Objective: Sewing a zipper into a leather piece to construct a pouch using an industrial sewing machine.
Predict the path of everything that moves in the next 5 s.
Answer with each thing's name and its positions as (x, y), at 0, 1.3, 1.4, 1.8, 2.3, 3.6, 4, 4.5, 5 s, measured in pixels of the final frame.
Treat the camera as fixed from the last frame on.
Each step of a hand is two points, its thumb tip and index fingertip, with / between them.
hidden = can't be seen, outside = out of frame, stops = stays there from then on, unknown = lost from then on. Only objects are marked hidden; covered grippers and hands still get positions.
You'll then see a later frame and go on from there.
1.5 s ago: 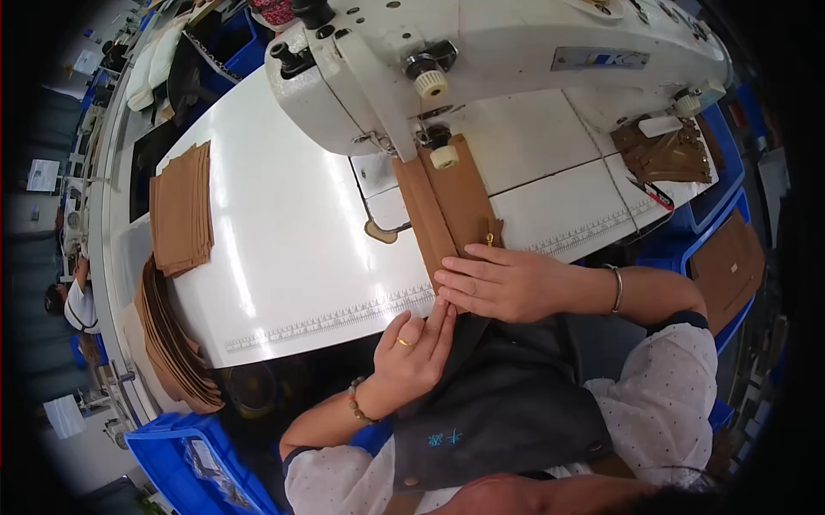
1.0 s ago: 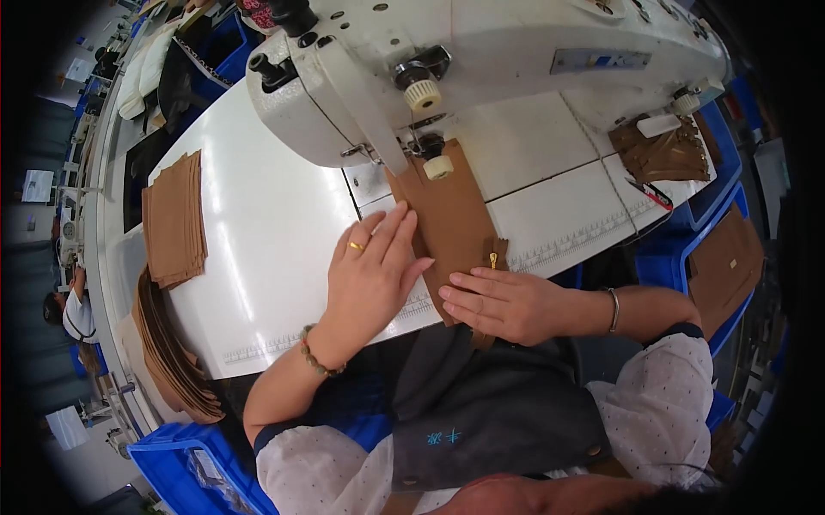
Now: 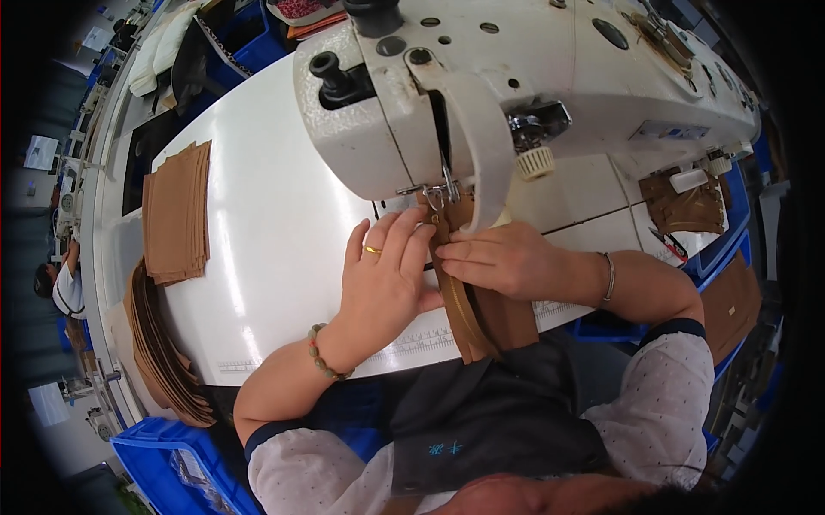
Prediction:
brown rectangular lining piece: (492, 294) (493, 297) (493, 297) (492, 296) (495, 302) (497, 291) (497, 297) (489, 260) (492, 260)
left hand: (440, 293)/(426, 218) (426, 297)/(437, 233) (425, 297)/(436, 233) (438, 300)/(435, 229) (437, 300)/(433, 227) (445, 285)/(435, 214) (443, 288)/(446, 224) (437, 307)/(451, 269) (453, 333)/(466, 306)
right hand: (468, 276)/(454, 265) (466, 261)/(449, 245) (466, 264)/(449, 246) (466, 269)/(455, 237) (464, 267)/(458, 240) (473, 263)/(457, 222) (473, 265)/(465, 228) (485, 350)/(478, 343) (485, 351)/(481, 348)

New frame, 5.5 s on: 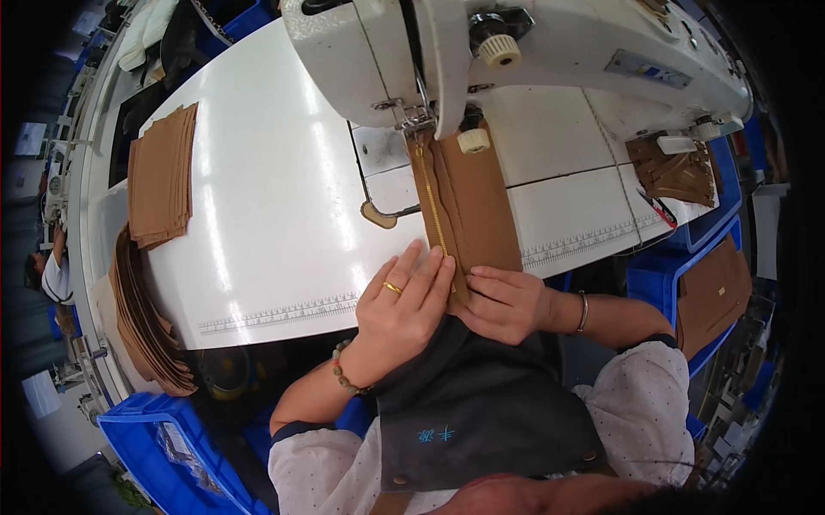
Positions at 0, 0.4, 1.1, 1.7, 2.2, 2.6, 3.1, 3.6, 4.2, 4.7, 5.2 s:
brown rectangular lining piece: (476, 214) (476, 216) (477, 237) (477, 233) (469, 221) stops
brown leather panel with zipper slot: (132, 322) (132, 322) (132, 322) (132, 322) (132, 322) (132, 322) (127, 318) (126, 318) (126, 321) (127, 319) (107, 340)
left hand: (434, 289)/(447, 258) (440, 296)/(447, 259) (465, 312)/(448, 266) (462, 309)/(446, 274) (268, 275)/(252, 260) (123, 312)/(123, 315) (133, 317)/(126, 314) (148, 320)/(134, 309) (144, 320)/(134, 315) (143, 322)/(129, 310) (104, 343)/(96, 321)
right hand: (466, 308)/(463, 307) (462, 331)/(471, 317) (440, 238)/(426, 170) (444, 261)/(421, 179) (457, 260)/(427, 178) (457, 258)/(430, 173) stops

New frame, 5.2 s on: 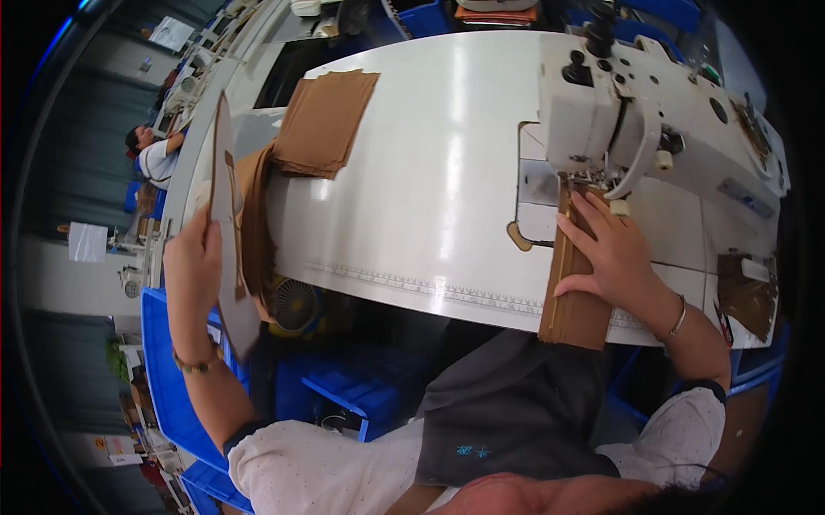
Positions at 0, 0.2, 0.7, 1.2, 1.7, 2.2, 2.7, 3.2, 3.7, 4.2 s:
brown zipper with gold teeth: (559, 264) (558, 262) (555, 287) (550, 313) (553, 292) (556, 277) (557, 267) stops
brown rectangular lining piece: (581, 267) (580, 273) (590, 324) (601, 326) (599, 326) (599, 324) (606, 320) stops
brown leather panel with zipper slot: (228, 225) (421, 254) (514, 295) (527, 309) (528, 304) (527, 294) (533, 263) stops
left hand: (211, 228)/(211, 207) (377, 302)/(390, 241) (544, 285)/(566, 241) (544, 257)/(564, 215) (537, 235)/(560, 198) (537, 226)/(556, 189) (540, 187)/(542, 173) (539, 234)/(557, 199) (537, 235)/(557, 205) (533, 234)/(557, 208)
right hand: (557, 294)/(566, 218) (555, 296)/(562, 219) (569, 268)/(566, 226) (556, 293)/(565, 227) (572, 267)/(567, 228) (575, 265)/(569, 226) (578, 269)/(567, 224) stops

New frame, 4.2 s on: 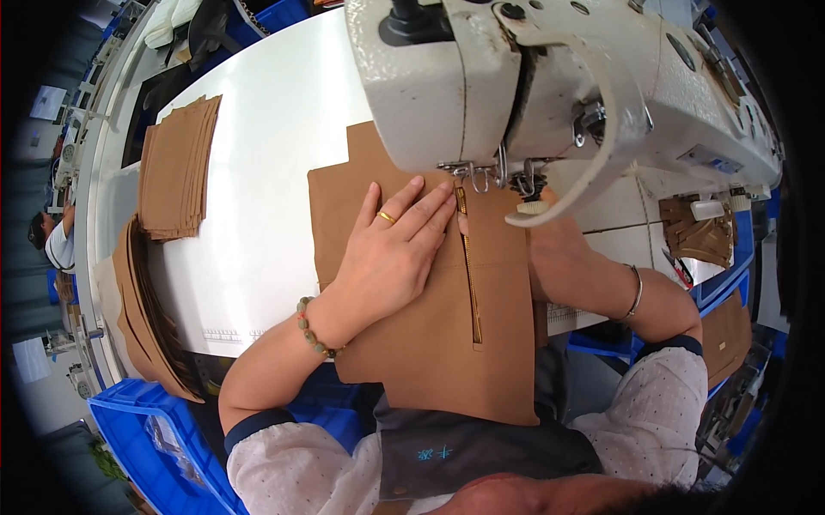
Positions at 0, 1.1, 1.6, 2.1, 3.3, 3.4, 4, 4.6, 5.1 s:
brown rectangular lining piece: (541, 322) (543, 267) stops
left hand: (428, 237)/(450, 201) (446, 233)/(448, 202) (449, 239)/(446, 201) (442, 222)/(428, 188) (459, 254)/(448, 191) (460, 251)/(448, 190) (463, 246)/(450, 185) stops
right hand: (495, 264)/(467, 216) (534, 238)/(538, 219) (472, 266)/(481, 222) (471, 266)/(479, 221) unknown

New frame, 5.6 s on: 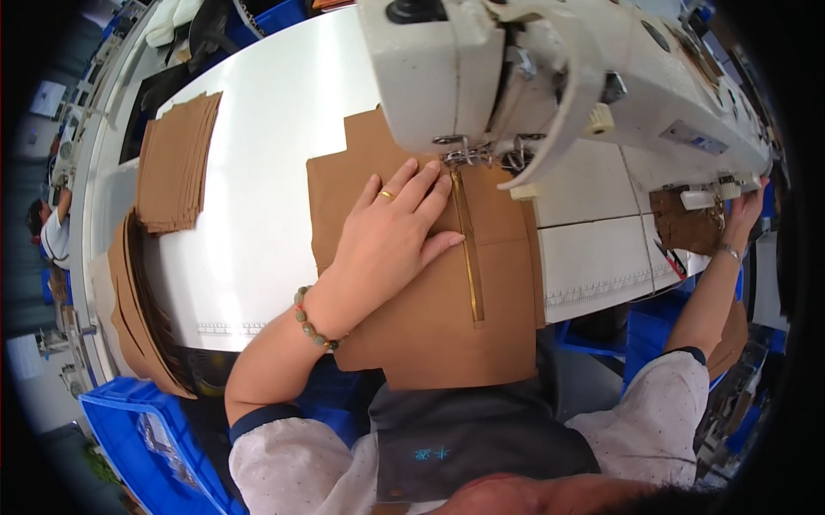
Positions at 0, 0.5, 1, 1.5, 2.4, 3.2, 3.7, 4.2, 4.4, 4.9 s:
brown rectangular lining piece: (539, 257) (539, 257) (539, 257) (539, 257) (539, 257) (521, 262) (535, 252) stops
brown leather panel with zipper slot: (432, 251) (429, 256) (427, 260) (427, 261) (426, 253) (416, 256) (427, 259) stops
left hand: (452, 237)/(444, 183) (450, 234)/(441, 175) (448, 233)/(435, 176) (447, 238)/(434, 181) (465, 343)/(456, 260) (389, 341)/(404, 308) (438, 370)/(469, 330) (436, 366)/(465, 330) (437, 367)/(466, 329) (455, 375)/(465, 329)
right hand: (762, 176)/(755, 162) (768, 193)/(764, 183) (549, 164)/(553, 147) (526, 127)/(520, 119) (522, 197)/(546, 195) (475, 334)/(478, 325) (500, 349)/(477, 333) (509, 353)/(477, 336) (507, 354)/(478, 338) (507, 355)/(485, 341)

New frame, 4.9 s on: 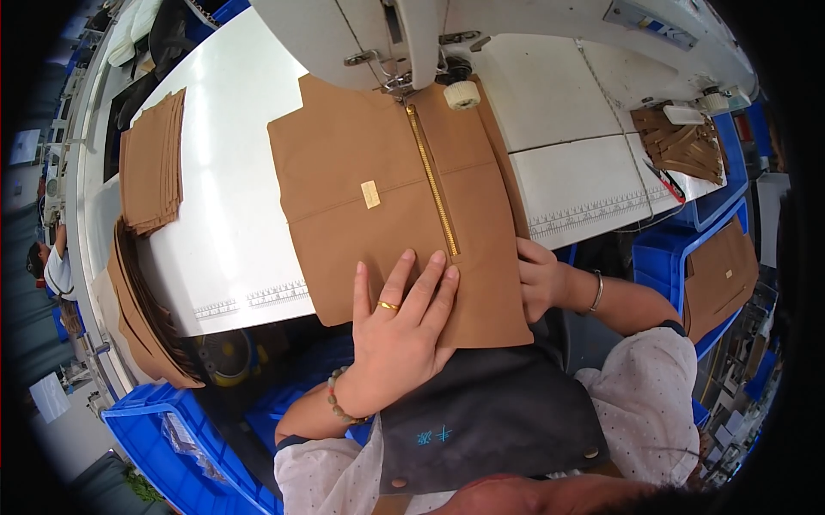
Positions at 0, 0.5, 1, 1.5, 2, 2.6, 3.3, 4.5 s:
left hand: (449, 322)/(451, 271) (475, 339)/(449, 274) (439, 267)/(429, 207) (441, 265)/(429, 187) (444, 267)/(428, 194) (442, 268)/(427, 192) (443, 267)/(431, 192) (443, 267)/(426, 186)
right hand: (504, 296)/(477, 284) (490, 276)/(475, 253) (472, 283)/(460, 255) (498, 110)/(474, 114) (495, 166)/(495, 158) (491, 171)/(504, 163) (482, 167)/(492, 160) (478, 140)/(471, 129)

